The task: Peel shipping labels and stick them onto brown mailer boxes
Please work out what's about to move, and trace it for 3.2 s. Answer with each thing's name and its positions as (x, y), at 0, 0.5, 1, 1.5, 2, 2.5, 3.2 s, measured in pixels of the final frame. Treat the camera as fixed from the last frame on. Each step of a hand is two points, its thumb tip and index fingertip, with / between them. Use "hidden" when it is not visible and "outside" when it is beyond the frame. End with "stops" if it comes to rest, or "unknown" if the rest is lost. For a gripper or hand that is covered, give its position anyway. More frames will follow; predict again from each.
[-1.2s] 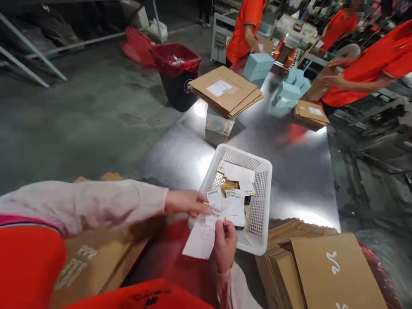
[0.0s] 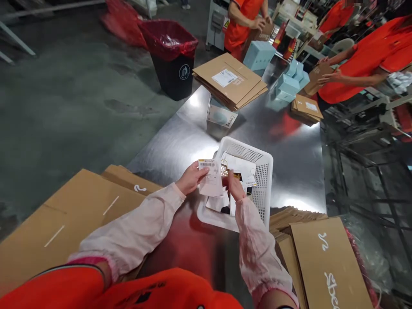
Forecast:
bunch of white shipping labels: (210, 177) (216, 183) (216, 185) (213, 192) (210, 187) stops
left hand: (212, 168)/(209, 163) (213, 171)/(214, 169) (215, 173)/(212, 168) (217, 183)/(215, 175) (215, 177)/(216, 174) stops
right hand: (221, 175)/(220, 181) (221, 174)/(223, 178) (223, 167)/(234, 176) (220, 169)/(224, 178) (245, 182)/(251, 180) (260, 175)/(257, 170) (241, 180)/(238, 180)

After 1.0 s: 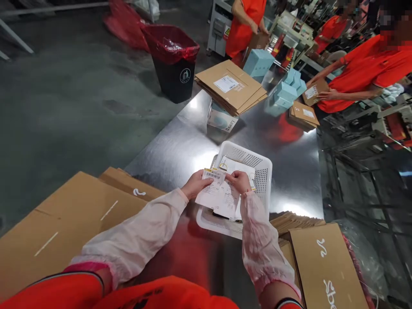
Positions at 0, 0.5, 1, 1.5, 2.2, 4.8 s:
left hand: (215, 178)/(212, 172) (217, 188)/(215, 180) (215, 182)/(216, 179) (216, 182)/(218, 178) (217, 181)/(219, 178) (213, 179)/(215, 174)
right hand: (224, 172)/(234, 181) (220, 173)/(224, 183) (244, 187)/(250, 185) (259, 180)/(256, 175) (241, 185)/(238, 185) unknown

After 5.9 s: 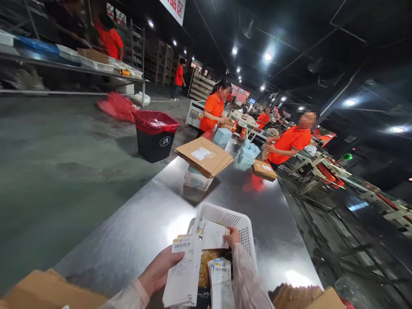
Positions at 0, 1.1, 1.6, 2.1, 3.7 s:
bunch of white shipping labels: (183, 270) (177, 249) (186, 254) (182, 257) (183, 257)
small stack of white printed labels: (221, 282) (221, 282) (221, 282) (218, 288) (218, 292)
left hand: (190, 255)/(190, 244) (180, 241)/(179, 232) (184, 248)/(186, 240) (182, 247)/(185, 237) (182, 250)/(186, 243)
right hand: (225, 236)/(224, 228) (197, 257)/(197, 256) (222, 247)/(225, 253) (223, 283)/(229, 280) (241, 253)/(233, 247)

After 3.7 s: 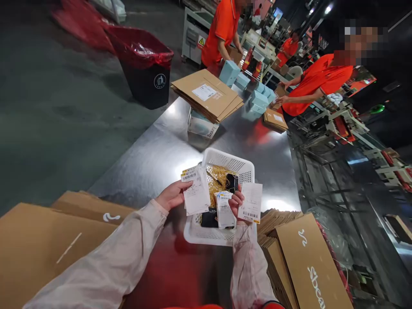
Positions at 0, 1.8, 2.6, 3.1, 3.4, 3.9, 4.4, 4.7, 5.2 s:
bunch of white shipping labels: (196, 190) (173, 282) (308, 270) (303, 263) (294, 256) stops
white pen with black tip: (214, 179) (213, 274) (331, 292) (339, 270) (325, 264) (325, 264) (322, 263) stops
left hand: (194, 184)/(197, 180) (167, 289)/(167, 268) (302, 293)/(301, 281) (306, 271)/(310, 270) (299, 267)/(302, 264) (299, 267)/(298, 261) stops
right hand: (245, 190)/(238, 186) (189, 275)/(185, 253) (320, 277)/(314, 262) (323, 255)/(314, 259) (305, 249)/(303, 256) (306, 248)/(303, 259) (303, 248)/(301, 259) stops

